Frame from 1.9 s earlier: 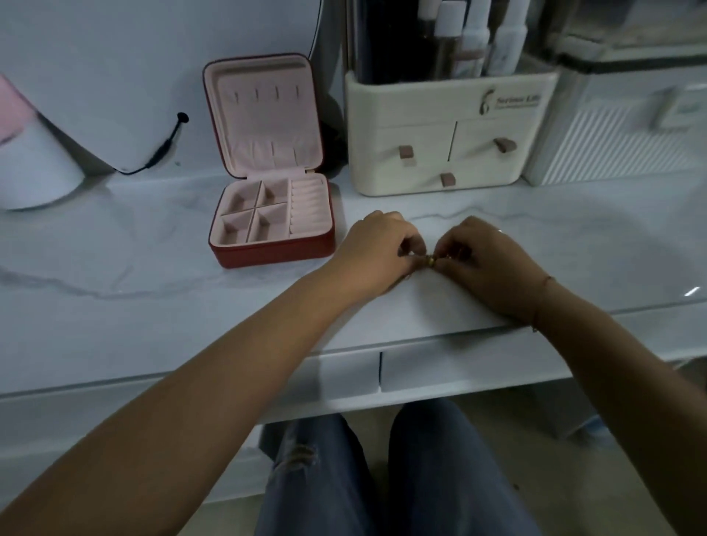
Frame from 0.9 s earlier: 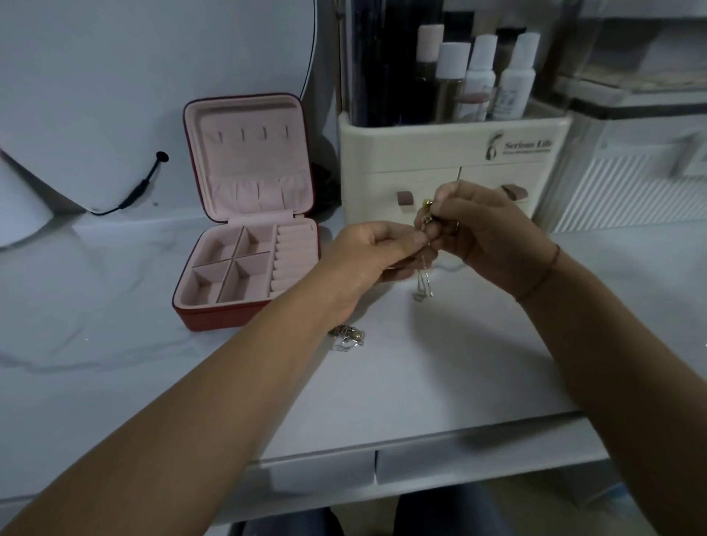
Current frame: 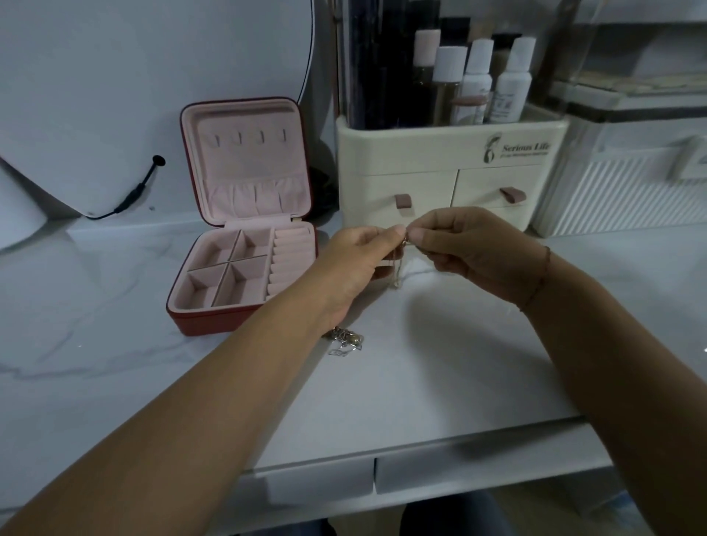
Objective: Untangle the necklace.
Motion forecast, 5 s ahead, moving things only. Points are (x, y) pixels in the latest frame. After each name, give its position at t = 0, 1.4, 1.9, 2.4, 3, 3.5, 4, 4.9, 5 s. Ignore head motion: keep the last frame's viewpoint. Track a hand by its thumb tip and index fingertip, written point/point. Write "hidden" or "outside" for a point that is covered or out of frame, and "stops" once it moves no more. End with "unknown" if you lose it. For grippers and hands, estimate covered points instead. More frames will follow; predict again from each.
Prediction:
thin chain necklace with gold beads: (401, 251) (400, 252) (401, 246) (420, 238) (420, 254) (405, 253) (400, 250) (418, 234) (419, 235)
left hand: (403, 228)/(409, 245) (403, 241)/(414, 247) (390, 224)/(396, 231) (389, 215)/(390, 231) (424, 243)/(424, 241) (406, 240)/(409, 230) (399, 233)/(407, 228) (387, 221)/(399, 227) (389, 220)/(395, 226)
right hand: (412, 237)/(404, 243) (416, 224)/(416, 237) (412, 236)/(417, 243) (434, 207)/(427, 210) (421, 215)/(416, 207) (413, 238)/(404, 224) (417, 218)/(407, 224) (431, 217)/(427, 229) (433, 217)/(429, 230)

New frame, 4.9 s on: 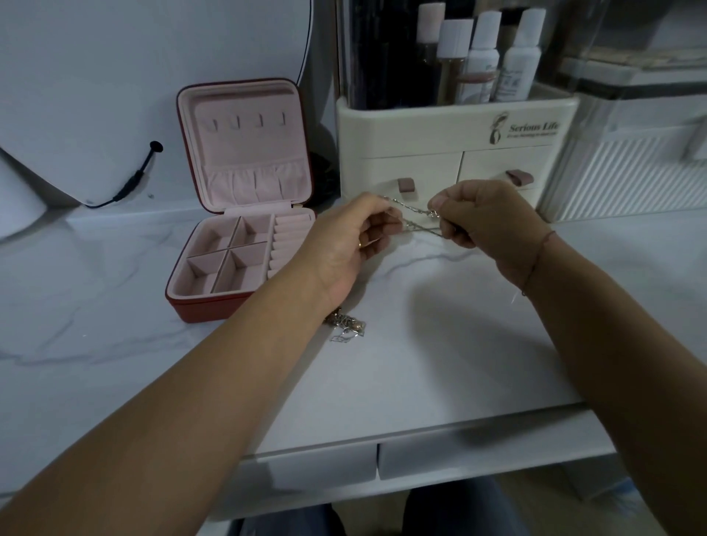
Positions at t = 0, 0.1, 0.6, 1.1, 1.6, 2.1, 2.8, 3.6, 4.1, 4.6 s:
thin chain necklace with gold beads: (421, 218) (422, 219) (421, 213) (408, 222) (395, 236) (411, 235) (439, 204) (412, 232) (415, 240) (406, 240)
left hand: (390, 205)/(401, 211) (392, 204)/(398, 209) (396, 209)/(399, 205) (397, 200)/(399, 199) (400, 202)/(401, 202) (395, 199)/(394, 208) (399, 215)/(397, 206) (409, 217)/(417, 213) (417, 215)/(420, 227) (408, 210)/(414, 220)
right hand: (435, 201)/(431, 213) (437, 201)/(433, 215) (441, 184)/(438, 193) (405, 216)/(413, 224) (398, 244)/(395, 244) (409, 224)/(410, 231) (472, 170)/(468, 170) (422, 189)/(418, 190) (420, 200)/(413, 194) (409, 225)/(403, 222)

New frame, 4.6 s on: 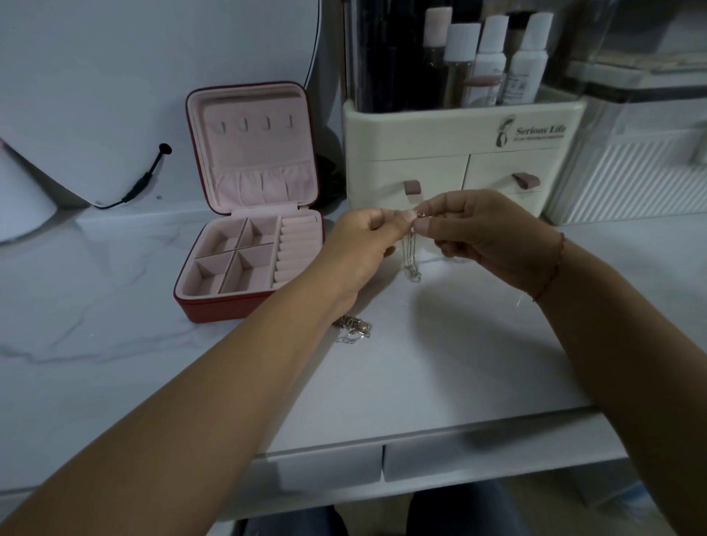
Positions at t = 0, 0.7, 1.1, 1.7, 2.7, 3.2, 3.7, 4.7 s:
thin chain necklace with gold beads: (412, 242) (412, 235) (423, 225) (422, 212) (424, 213) (424, 221) (423, 229) (427, 239)
left hand: (414, 212)/(421, 223) (411, 212)/(418, 220) (410, 217)/(416, 222) (400, 213)/(406, 217) (406, 206)/(404, 219) (398, 204)/(400, 219) (381, 197)/(391, 208) (412, 227)/(428, 224)
right hand: (415, 227)/(409, 224) (418, 223)/(416, 228) (433, 198)/(428, 204) (440, 187)/(445, 196) (441, 187)/(447, 192) (433, 206)/(442, 211) (431, 194)/(437, 200) (428, 187)/(425, 202)

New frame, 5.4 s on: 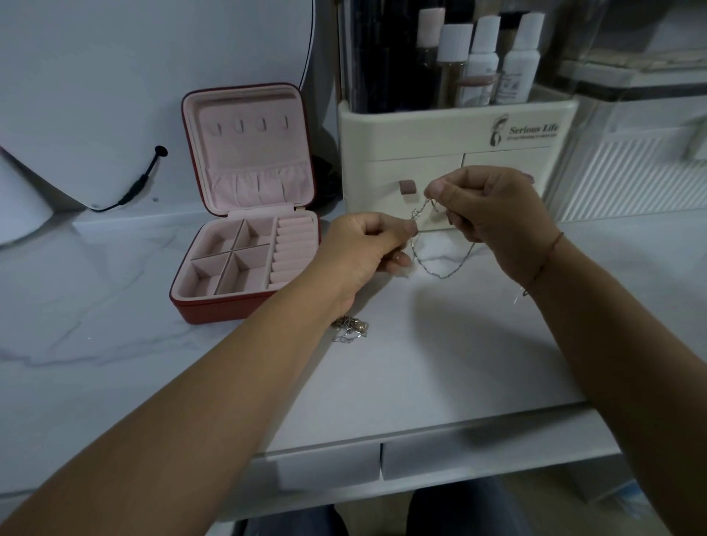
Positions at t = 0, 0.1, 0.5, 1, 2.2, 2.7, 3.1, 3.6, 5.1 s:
thin chain necklace with gold beads: (423, 234) (423, 228) (457, 228) (426, 242) (433, 203) (430, 214) (419, 227) (403, 226) (428, 209)
left hand: (414, 225)/(414, 232) (407, 219)/(410, 226) (388, 205)/(400, 213) (418, 221)/(421, 225) (398, 196)/(396, 218) (417, 230)/(400, 216) (409, 225)/(396, 216) (401, 212)/(390, 204) (391, 244)/(391, 239)
right hand: (431, 181)/(431, 195) (433, 182)/(437, 197) (432, 182)/(435, 201) (416, 198)/(417, 207) (452, 160)/(450, 183) (449, 167)/(457, 188) (424, 192)/(433, 214) (410, 243)/(402, 247) (439, 187)/(438, 191)

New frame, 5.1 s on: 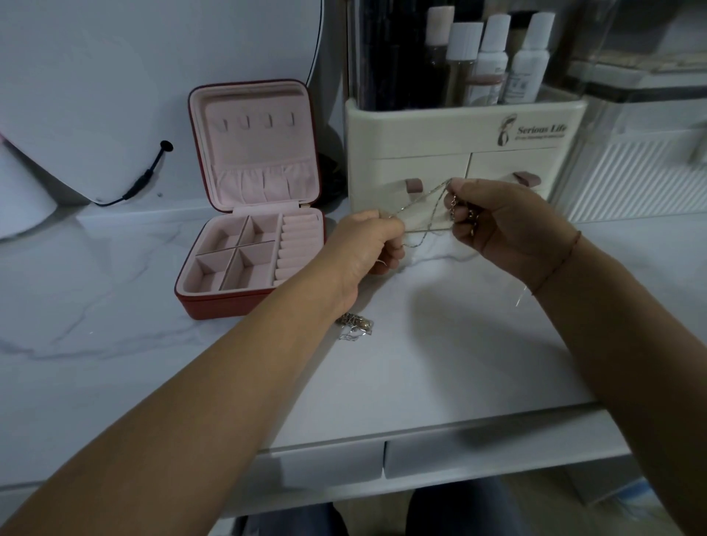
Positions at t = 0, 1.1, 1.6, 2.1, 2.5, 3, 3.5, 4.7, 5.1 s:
thin chain necklace with gold beads: (434, 208) (432, 214) (435, 234) (411, 223) (419, 222) (419, 231) (424, 209) (419, 238) (426, 243)
left hand: (397, 242)/(397, 237) (385, 194)/(396, 211) (422, 218)/(426, 221) (410, 205)/(412, 205) (423, 214)/(420, 221) (424, 221)/(421, 227) (389, 190)/(391, 197) (416, 206)/(427, 209) (432, 223)/(429, 221)
right hand: (445, 186)/(444, 190) (460, 205)/(467, 199) (439, 190)/(440, 186) (421, 214)/(414, 206) (432, 193)/(425, 206) (425, 200)/(425, 209) (441, 198)/(439, 206) (423, 199)/(421, 195) (424, 197)/(427, 199)

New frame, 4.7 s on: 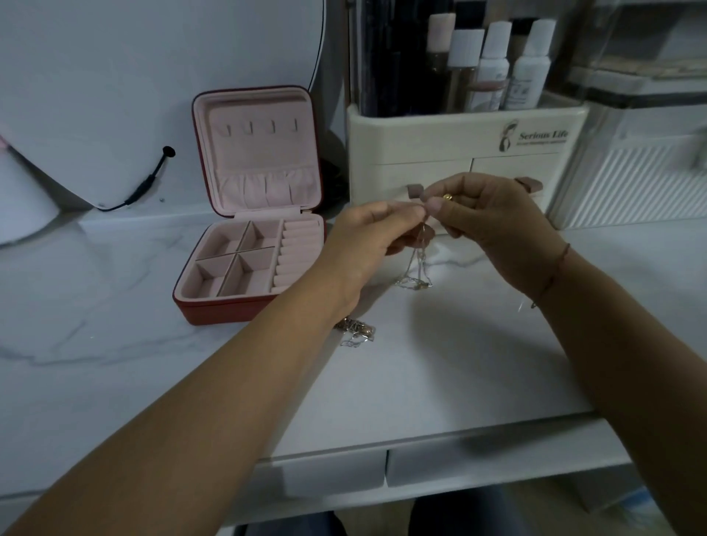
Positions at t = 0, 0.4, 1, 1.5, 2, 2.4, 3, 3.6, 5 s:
thin chain necklace with gold beads: (421, 244) (428, 249) (413, 246) (418, 245) (417, 252) (435, 213) (433, 209) (431, 219) (422, 236)
left hand: (418, 212)/(428, 214) (434, 229)/(431, 227) (422, 218)/(423, 225) (420, 220)/(423, 229) (408, 222)/(416, 234) (386, 201)/(397, 206) (392, 197)/(382, 214) (382, 189)/(397, 193) (400, 214)/(415, 223)
right hand: (425, 204)/(422, 201) (426, 203)/(429, 205) (423, 214)/(416, 209) (428, 209)/(423, 217) (417, 229)/(418, 226) (474, 210)/(470, 201) (468, 195)/(478, 195) (461, 223)/(460, 223) (439, 214)/(435, 199)

